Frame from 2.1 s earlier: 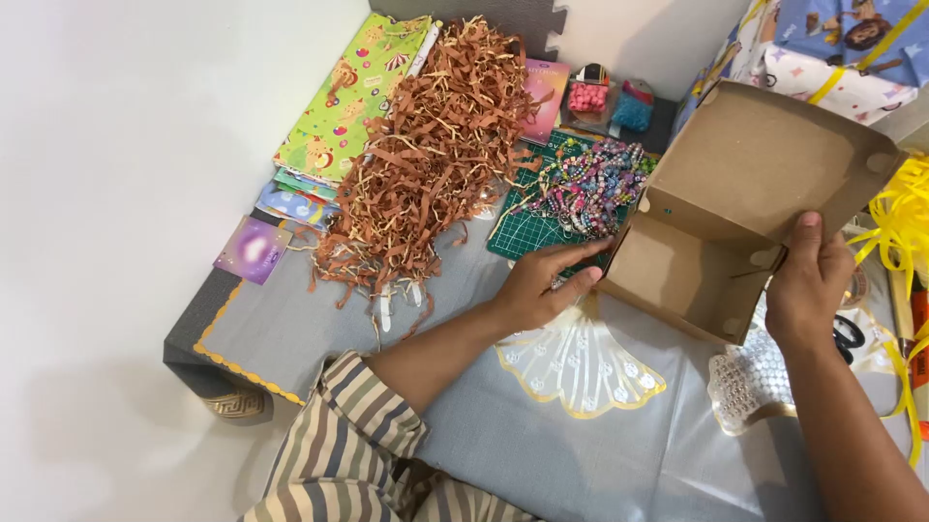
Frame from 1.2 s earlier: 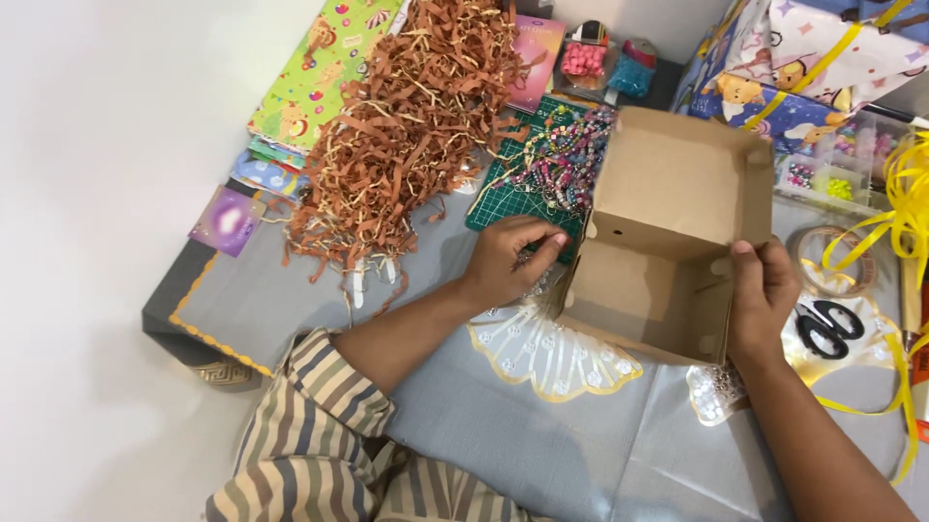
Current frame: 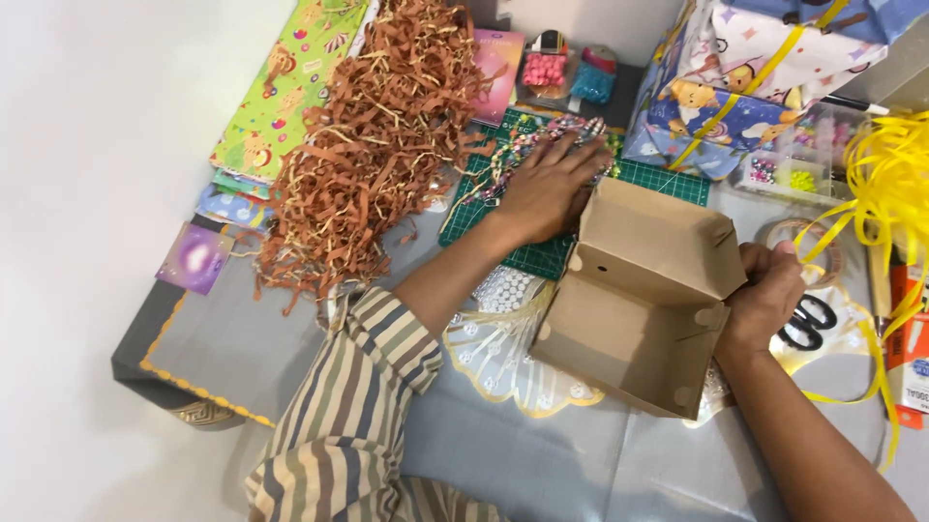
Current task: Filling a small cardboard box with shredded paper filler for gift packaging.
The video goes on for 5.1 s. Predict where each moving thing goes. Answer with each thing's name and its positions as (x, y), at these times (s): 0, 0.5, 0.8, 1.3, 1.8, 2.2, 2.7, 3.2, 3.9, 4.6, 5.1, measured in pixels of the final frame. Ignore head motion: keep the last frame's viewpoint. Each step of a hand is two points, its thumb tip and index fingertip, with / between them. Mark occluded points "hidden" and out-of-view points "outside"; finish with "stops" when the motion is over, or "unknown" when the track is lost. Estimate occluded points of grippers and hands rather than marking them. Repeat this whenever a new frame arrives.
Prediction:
small brown cardboard box: (642, 293) (640, 293) (644, 295) (641, 293) (641, 293) (637, 292) (631, 290) (630, 289) (631, 286) (662, 274) (659, 270)
bunch of colorful bead strings: (534, 157) (523, 161) (513, 158) (522, 168) (507, 164) (510, 161) (517, 166) (529, 163) (529, 163) (532, 162) (510, 168)
left hand: (573, 185)/(613, 152) (574, 170)/(588, 145) (582, 206)/(600, 163) (576, 182)/(576, 143) (579, 183)/(586, 156) (555, 171)/(584, 155) (536, 147)/(554, 96) (529, 106)/(534, 99) (504, 98)/(500, 77) (532, 199)/(542, 158) (545, 156)/(540, 84)
right hand: (785, 247)/(751, 288) (778, 240)/(742, 284) (778, 242)/(740, 281) (772, 236)/(737, 277) (771, 236)/(734, 277) (771, 236)/(740, 281) (748, 243)/(734, 279) (745, 243)/(730, 283) (728, 248)/(726, 266) (770, 244)/(776, 293) (768, 238)/(779, 280)

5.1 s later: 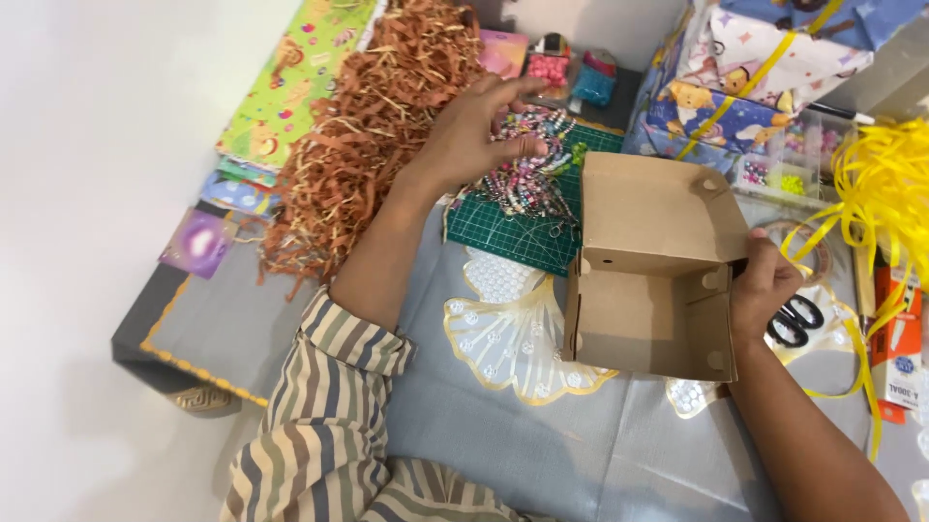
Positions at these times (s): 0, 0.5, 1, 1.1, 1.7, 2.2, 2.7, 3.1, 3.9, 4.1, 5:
small brown cardboard box: (655, 267) (653, 264) (655, 262) (657, 260) (637, 272) (634, 274) (636, 269) (637, 269) (613, 300) stops
handful of brown shredded paper: hidden hidden (288, 108) (295, 119) (298, 126) (237, 121) (344, 175) (336, 142) (372, 172) (349, 161) (340, 108)
left hand: (550, 149)/(546, 80) (356, 223)/(287, 102) (277, 133)/(263, 87) (286, 127)/(281, 99) (295, 132)/(295, 130) (263, 129)/(250, 135) (352, 201)/(332, 181) (350, 174)/(349, 163) (398, 205)/(330, 104) (384, 179)/(305, 110) (361, 240)/(313, 121)
right hand: (760, 237)/(770, 277) (778, 222)/(758, 253) (780, 224)/(761, 263) (783, 219)/(759, 255) (751, 232)/(740, 270) (774, 230)/(736, 263) (775, 233)/(750, 255) (764, 228)/(734, 258) (398, 249)/(391, 131) (367, 218)/(342, 147) (392, 117)/(355, 73)

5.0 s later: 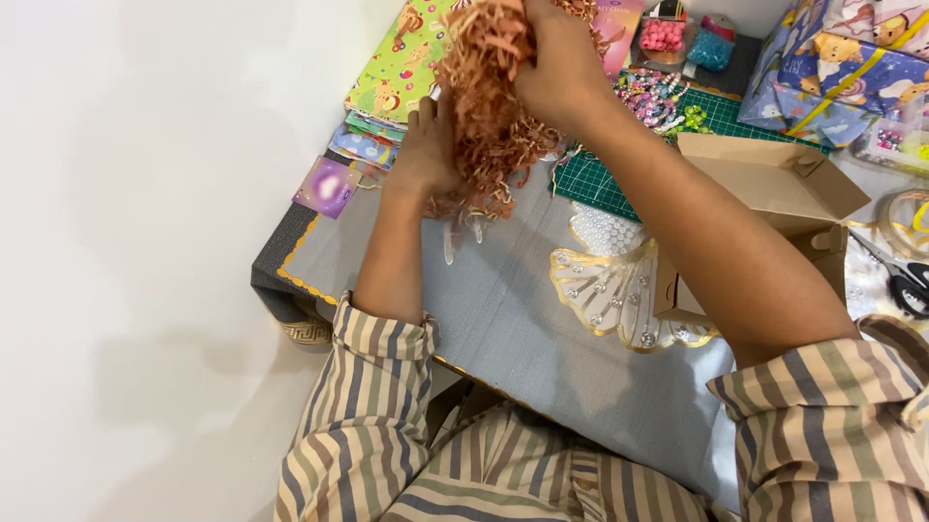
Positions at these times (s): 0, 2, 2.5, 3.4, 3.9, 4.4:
handful of brown shredded paper: (486, 58) hidden (775, 267) (711, 283) (709, 270) (734, 271)
left hand: (469, 197)/(442, 80) (484, 170)/(491, 116) (640, 252)/(656, 212) (690, 294)/(712, 236) (673, 260)/(669, 207) (657, 240)/(673, 225)

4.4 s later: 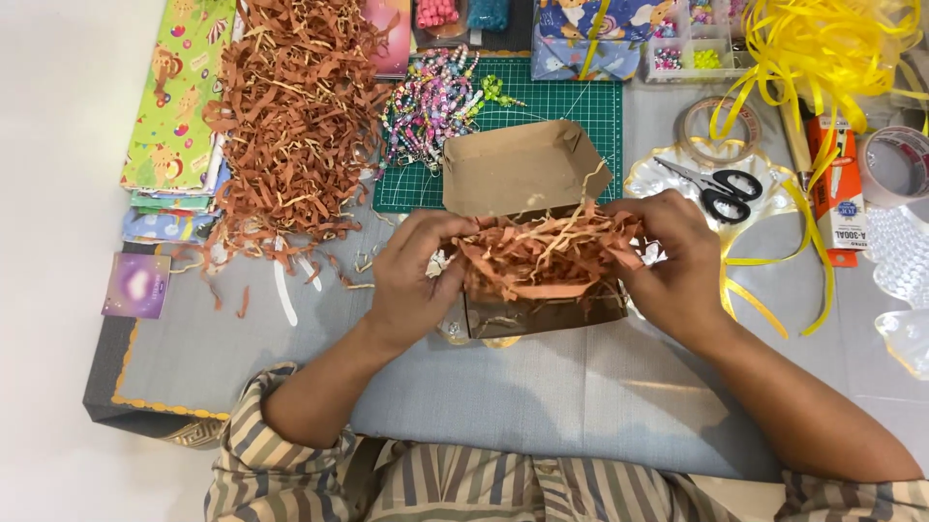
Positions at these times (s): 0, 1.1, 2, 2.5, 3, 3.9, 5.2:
small brown cardboard box: (533, 223) (533, 223) (533, 223) (533, 223) (533, 223) (566, 145) (572, 169)
handful of brown shredded paper: (544, 254) (543, 277) (529, 256) (543, 287) (546, 267) (584, 227) (564, 149)
left hand: (467, 245)/(471, 229) (535, 299)/(526, 225) (474, 250)/(480, 233) (532, 326)/(539, 228) (521, 295)/(524, 280) (564, 260)/(580, 249) (548, 151)/(553, 136)
right hand: (592, 243)/(601, 210) (556, 282)/(558, 256) (571, 269)/(565, 234) (559, 289)/(565, 234) (605, 257)/(603, 206) (651, 155)/(645, 140) (597, 174)/(593, 120)

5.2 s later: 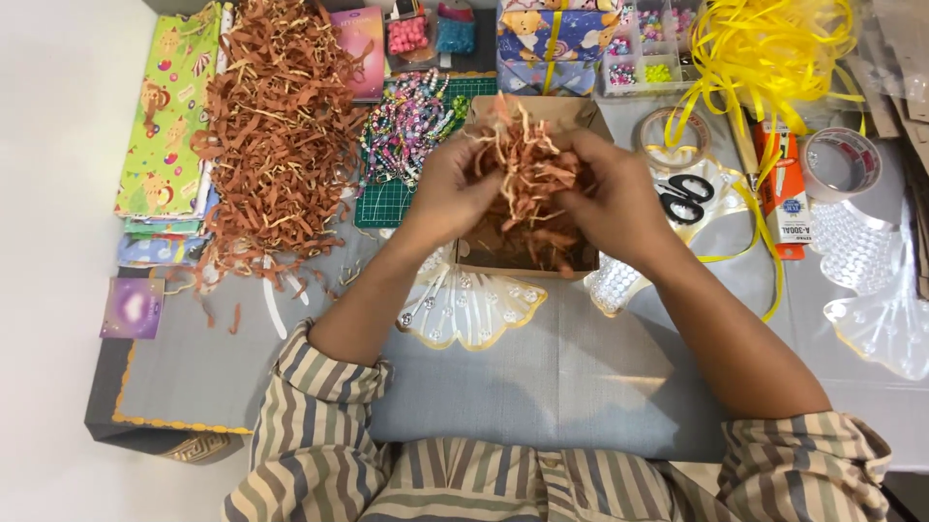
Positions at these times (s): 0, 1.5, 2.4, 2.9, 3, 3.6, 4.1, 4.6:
handful of brown shredded paper: (523, 167) (536, 175) (528, 198) (534, 187) (528, 201) (516, 178) (510, 199) (521, 212)
left hand: (509, 169)/(513, 156) (488, 190)/(507, 158) (504, 223)/(527, 153) (531, 244)/(516, 116) (537, 237)/(526, 113) (518, 216)/(505, 106) (478, 211)/(498, 179) (481, 231)/(518, 195)
right hand: (554, 188)/(546, 140) (587, 171)/(593, 150) (548, 216)/(560, 159) (561, 183)/(556, 151) (539, 213)/(522, 168) (577, 193)/(549, 137) (622, 218)/(638, 196) (632, 228)/(627, 231)

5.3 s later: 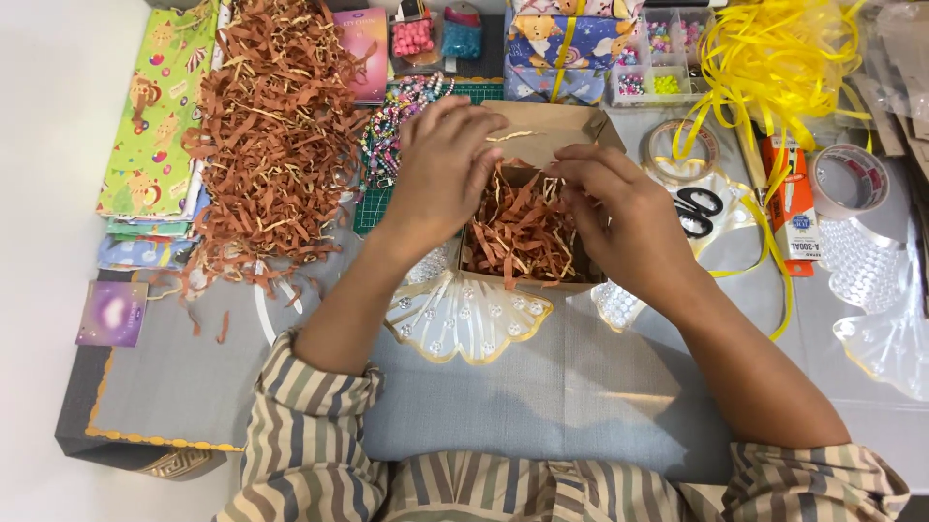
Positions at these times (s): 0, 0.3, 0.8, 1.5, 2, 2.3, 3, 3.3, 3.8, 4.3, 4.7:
handful of brown shredded paper: (523, 228) (523, 228) (523, 228) (517, 239) (521, 241) (518, 250) (534, 200) (541, 230) (532, 224) stops
left hand: (499, 155)/(506, 124) (504, 171)/(508, 146) (476, 157)/(507, 134) (468, 162)/(497, 152) (502, 254)/(501, 207) (507, 264)/(520, 172) (504, 215)/(509, 158) (495, 243)/(506, 175) (474, 191)/(462, 142) (418, 182)/(394, 131) (390, 180)/(353, 130)
right hand: (571, 191)/(550, 173) (555, 209)/(544, 190) (560, 152)/(554, 135) (527, 169)/(513, 171) (545, 280)/(530, 216) (545, 250)/(521, 217) (554, 245)/(551, 168) (584, 255)/(550, 174) (586, 339)/(562, 312) (556, 329)/(537, 320) (593, 259)/(560, 245)

